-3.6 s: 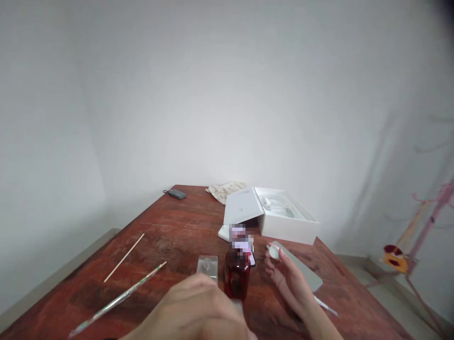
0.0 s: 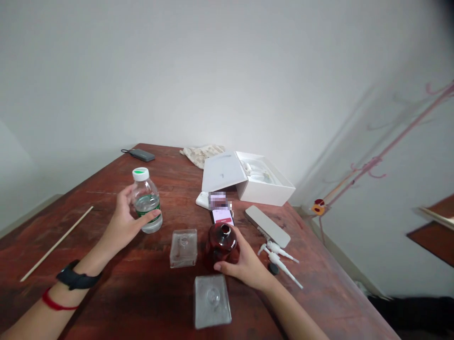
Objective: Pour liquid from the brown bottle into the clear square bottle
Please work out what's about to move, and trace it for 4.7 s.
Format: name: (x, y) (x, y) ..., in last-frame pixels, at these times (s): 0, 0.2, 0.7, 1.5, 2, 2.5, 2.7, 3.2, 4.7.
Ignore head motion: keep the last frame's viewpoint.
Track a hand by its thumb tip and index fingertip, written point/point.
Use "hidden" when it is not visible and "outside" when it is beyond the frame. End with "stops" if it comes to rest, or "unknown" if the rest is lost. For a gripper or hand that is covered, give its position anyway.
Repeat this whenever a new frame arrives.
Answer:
brown bottle: (223, 246) (223, 246) (222, 245) (246, 260) (246, 260) (217, 245) (218, 244) (188, 240) (187, 251)
clear square bottle: (184, 248) (184, 248) (184, 248) (211, 252) (289, 262) (274, 251) (272, 249) (262, 241) (233, 247)
left hand: (158, 209)/(139, 188) (146, 211)/(116, 191) (184, 260)/(190, 223) (212, 278)/(210, 208) (283, 291)/(274, 213) (227, 274)/(220, 224) (224, 268)/(223, 229) (192, 254)/(189, 222) (192, 270)/(190, 230)
right hand: (213, 268)/(218, 226) (213, 269)/(219, 227) (231, 264)/(225, 222) (261, 289)/(251, 239) (241, 267)/(254, 221) unknown

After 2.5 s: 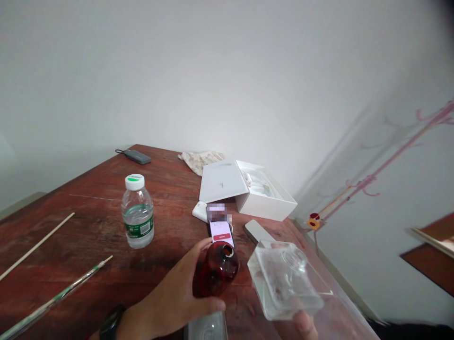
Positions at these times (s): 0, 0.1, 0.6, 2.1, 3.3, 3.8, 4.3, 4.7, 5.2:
brown bottle: (216, 269) (217, 268) (182, 263) (181, 277) (183, 284) stops
clear square bottle: (282, 280) (278, 276) (269, 268) (234, 274) (239, 278) (242, 280) stops
left hand: (227, 309)/(220, 243) (224, 300)/(223, 249) (186, 281)/(186, 239) (186, 302)/(186, 251) (189, 313)/(187, 256) (189, 316)/(188, 256) stops

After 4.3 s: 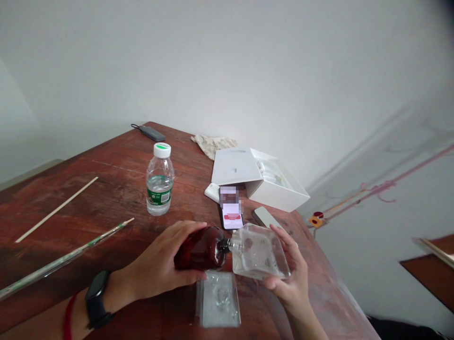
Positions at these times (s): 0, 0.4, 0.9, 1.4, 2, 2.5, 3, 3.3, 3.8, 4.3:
clear square bottle: (259, 252) (259, 253) (260, 253) (260, 253) (260, 253) (259, 253) (260, 254) (259, 253) (257, 248) (252, 241)
right hand: (266, 284)/(268, 228) (268, 286)/(269, 228) (268, 286)/(268, 229) (267, 284)/(268, 226) (267, 285)/(271, 225) (266, 283)/(271, 224) (267, 281)/(269, 224) (266, 280)/(269, 224) (260, 275)/(266, 220) (255, 270)/(259, 216)

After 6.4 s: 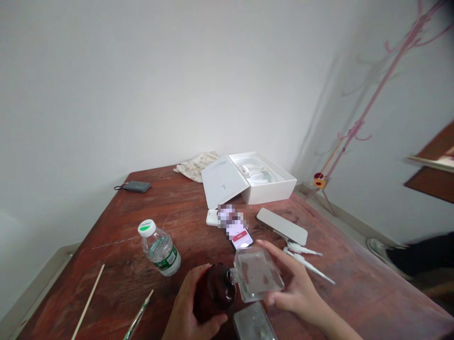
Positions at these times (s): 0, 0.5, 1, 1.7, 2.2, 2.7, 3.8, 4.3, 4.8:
clear square bottle: (258, 274) (256, 272) (255, 271) (251, 270) (248, 270) (249, 270) (247, 267) stops
right hand: (267, 308)/(255, 246) (267, 302)/(254, 244) (260, 303)/(251, 243) (256, 300)/(248, 240) (252, 300)/(243, 239) (252, 302)/(244, 237) (250, 300)/(243, 238) (250, 306)/(241, 237) (249, 311)/(239, 239)

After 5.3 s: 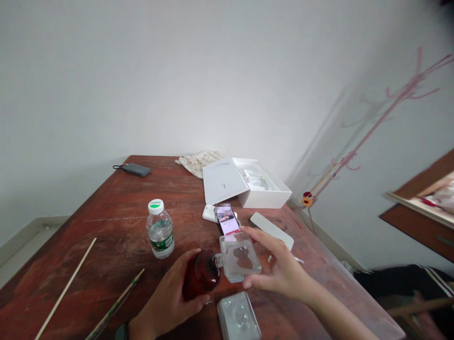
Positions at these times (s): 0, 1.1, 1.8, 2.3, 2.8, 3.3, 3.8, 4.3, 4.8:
clear square bottle: (240, 257) (239, 256) (239, 257) (238, 256) (234, 256) (232, 259) (232, 259) (228, 259) (225, 259)
right hand: (241, 294)/(237, 230) (241, 297)/(235, 228) (241, 295)/(235, 228) (241, 295)/(234, 227) (237, 298)/(227, 228) (237, 303)/(226, 231) (235, 304)/(222, 231) (231, 300)/(217, 232) (232, 304)/(213, 232)

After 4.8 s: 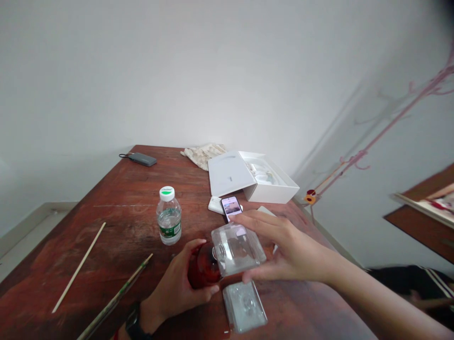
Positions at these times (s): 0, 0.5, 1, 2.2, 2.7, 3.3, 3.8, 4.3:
clear square bottle: (238, 247) (237, 247) (245, 248) (241, 255) (243, 255) (243, 255) (246, 255) (244, 259)
right hand: (245, 289)/(226, 220) (243, 286)/(225, 219) (251, 281)/(243, 225) (250, 272)/(241, 245) (252, 268)/(240, 246) (256, 267)/(241, 244) (257, 269)/(244, 246) (252, 281)/(241, 244)

